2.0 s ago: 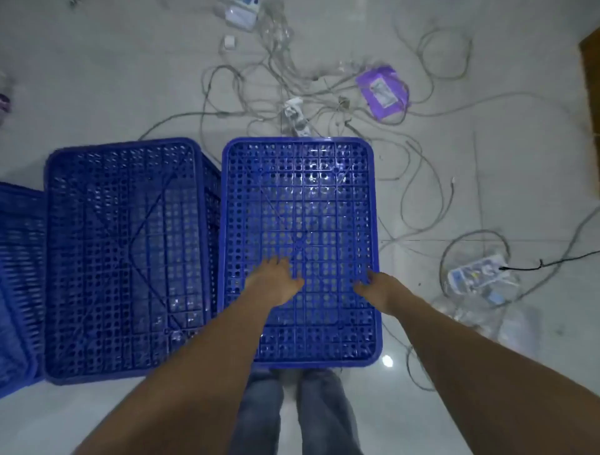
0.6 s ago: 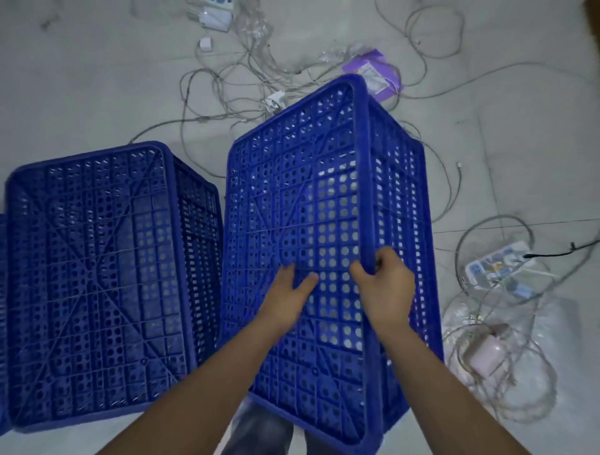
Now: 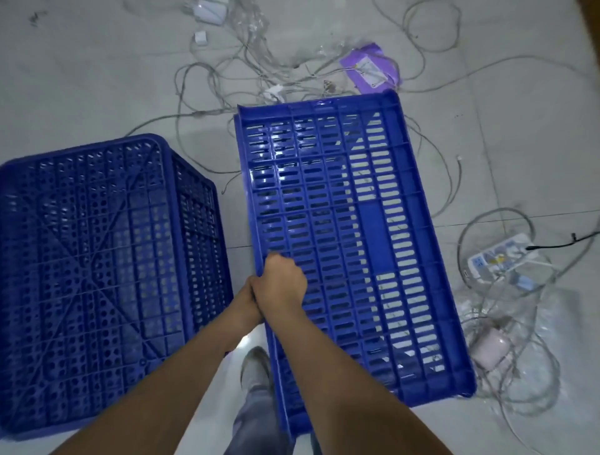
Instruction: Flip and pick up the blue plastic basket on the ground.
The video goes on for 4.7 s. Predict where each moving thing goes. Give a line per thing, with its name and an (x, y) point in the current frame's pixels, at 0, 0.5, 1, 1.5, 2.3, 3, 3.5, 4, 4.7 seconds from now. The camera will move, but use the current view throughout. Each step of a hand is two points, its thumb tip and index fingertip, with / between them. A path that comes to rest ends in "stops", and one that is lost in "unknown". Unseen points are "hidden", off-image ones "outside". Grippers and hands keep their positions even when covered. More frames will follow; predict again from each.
blue perforated plastic basket: (352, 258) (341, 253) (342, 258) (331, 265) (344, 262) (334, 272) (350, 273) (360, 280) (375, 292)
left hand: (275, 300)/(275, 300) (272, 311)/(275, 280) (257, 277)/(257, 266) (242, 277)/(232, 262) (259, 272)/(250, 265) (251, 306)/(240, 303) (290, 331)/(289, 331) (339, 373)/(340, 378) (272, 259)/(235, 246)
right hand: (266, 272)/(271, 266) (290, 245)/(294, 255) (399, 236)/(403, 246) (385, 243)/(403, 264) (259, 322)/(277, 307) (255, 368)/(269, 348) (308, 355)/(318, 342) (370, 383)/(359, 363) (506, 315)/(519, 310)

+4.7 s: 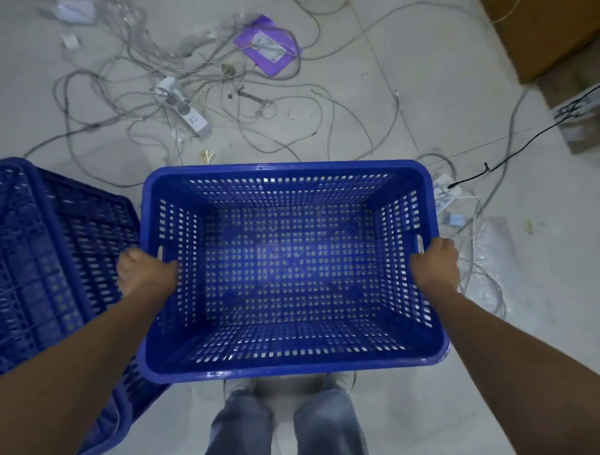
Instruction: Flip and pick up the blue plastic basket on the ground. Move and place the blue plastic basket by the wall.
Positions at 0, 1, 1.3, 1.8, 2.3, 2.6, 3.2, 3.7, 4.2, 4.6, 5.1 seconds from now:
blue perforated plastic basket: (292, 267) (312, 279) hidden hidden hidden hidden hidden hidden hidden hidden hidden
left hand: (178, 262)/(134, 260) (39, 242)/(17, 267) unknown
right hand: (420, 254)/(433, 246) (563, 213)/(576, 217) outside unknown

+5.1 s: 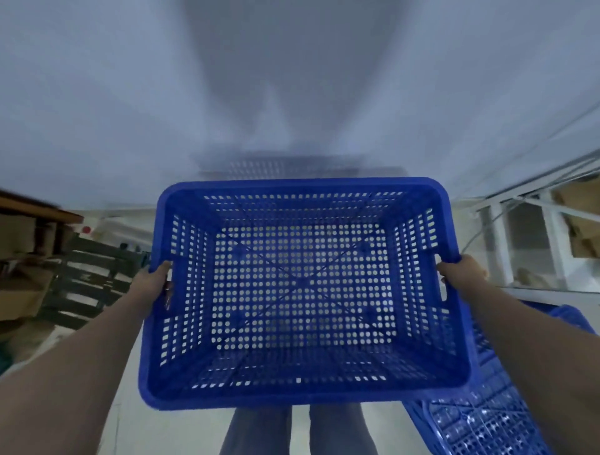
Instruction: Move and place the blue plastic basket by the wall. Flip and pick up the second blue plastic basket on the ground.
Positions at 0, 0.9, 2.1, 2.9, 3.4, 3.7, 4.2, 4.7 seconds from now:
blue perforated plastic basket: (305, 291) (307, 261) (307, 253) (547, 386) hidden hidden hidden hidden
left hand: (168, 259)/(166, 272) (220, 244)/(212, 249) (239, 232)/(228, 230) outside unknown
right hand: (436, 268)/(447, 268) (395, 250)/(402, 251) (384, 235)/(392, 233) unknown

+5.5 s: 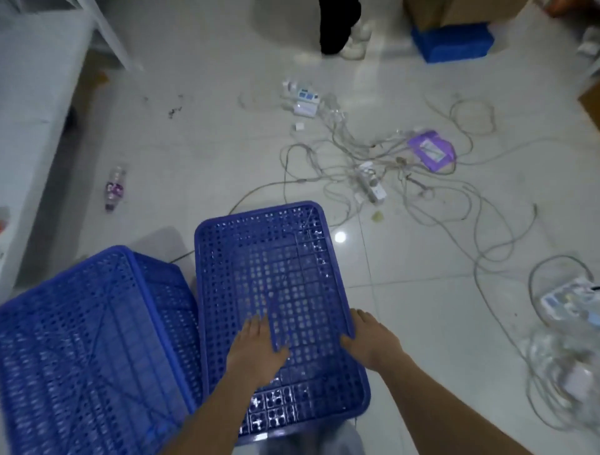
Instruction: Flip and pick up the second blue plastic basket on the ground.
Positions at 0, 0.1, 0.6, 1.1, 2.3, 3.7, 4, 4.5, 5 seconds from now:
blue perforated plastic basket: (277, 317) (276, 313) (275, 309) (278, 307) (335, 301) (311, 303) (334, 297) (331, 293) (320, 299)
left hand: (287, 340)/(261, 309) (288, 345)/(264, 316) (242, 334)/(215, 322) (238, 337)/(213, 328) (279, 305)/(280, 301) (244, 315)/(234, 305) (286, 279)/(278, 276) (279, 308)/(267, 309) (261, 353)/(258, 347)
right hand: (336, 331)/(349, 304) (337, 331)/(351, 306) (334, 306)/(339, 301) (333, 300)/(342, 307) (279, 313)/(282, 315) (342, 279)/(354, 287) (321, 290)/(339, 294) (286, 347)/(289, 335) (279, 380)/(276, 358)

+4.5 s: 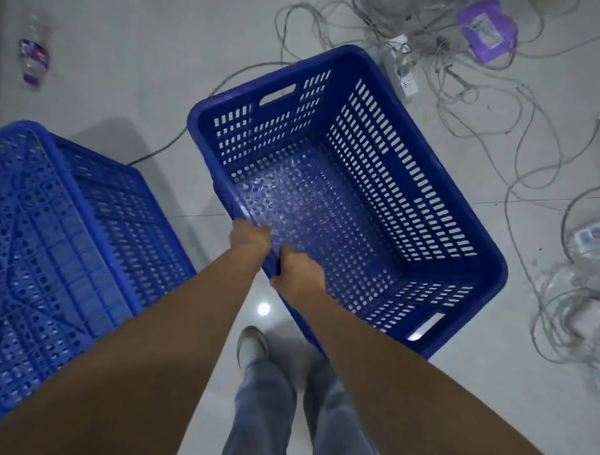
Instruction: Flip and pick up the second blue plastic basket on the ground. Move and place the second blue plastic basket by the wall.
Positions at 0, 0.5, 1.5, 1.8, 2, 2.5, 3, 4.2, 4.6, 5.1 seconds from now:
blue perforated plastic basket: (345, 206) (324, 216) (312, 245) (312, 253) (313, 255) (317, 263) (365, 248) hidden hidden hidden
left hand: (270, 223)/(253, 225) (244, 280)/(240, 272) (242, 314)/(237, 317) (202, 269)/(170, 256) (198, 262)/(163, 263) (187, 258)/(165, 265) (73, 192)/(50, 220) unknown
right hand: (277, 274)/(282, 259) (266, 311)/(264, 286) (335, 335)/(340, 323) (403, 242)/(410, 234) (435, 222)/(448, 208) (438, 230)/(455, 230) outside unknown

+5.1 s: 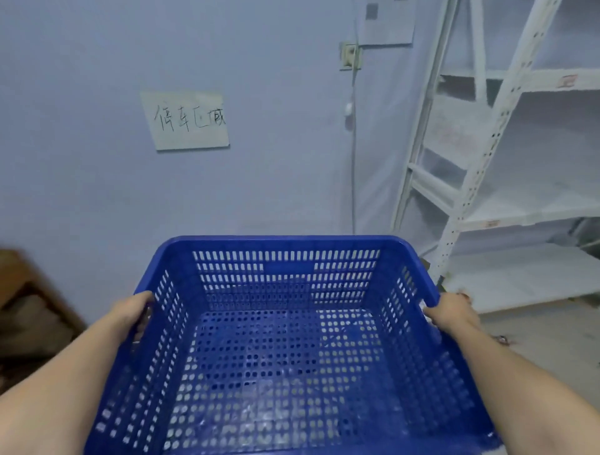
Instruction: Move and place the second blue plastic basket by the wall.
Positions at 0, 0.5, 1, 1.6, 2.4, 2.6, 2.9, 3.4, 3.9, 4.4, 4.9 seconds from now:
blue perforated plastic basket: (289, 349) (268, 291) (255, 259) (252, 264) (254, 275) stops
left hand: (152, 304)/(145, 313) (167, 270)/(166, 277) (177, 244)/(175, 246) (188, 253)/(188, 260) (197, 267)/(195, 275) (196, 268)/(193, 277) (194, 268)/(191, 277) (193, 267)/(186, 276) (195, 269)/(188, 277) stops
right hand: (426, 308)/(435, 315) (355, 261)/(363, 268) (328, 240)/(333, 244) (317, 249)/(325, 253) (312, 262)/(320, 263) (312, 262)/(320, 262) (311, 264)/(320, 264) (307, 265)/(314, 267) stops

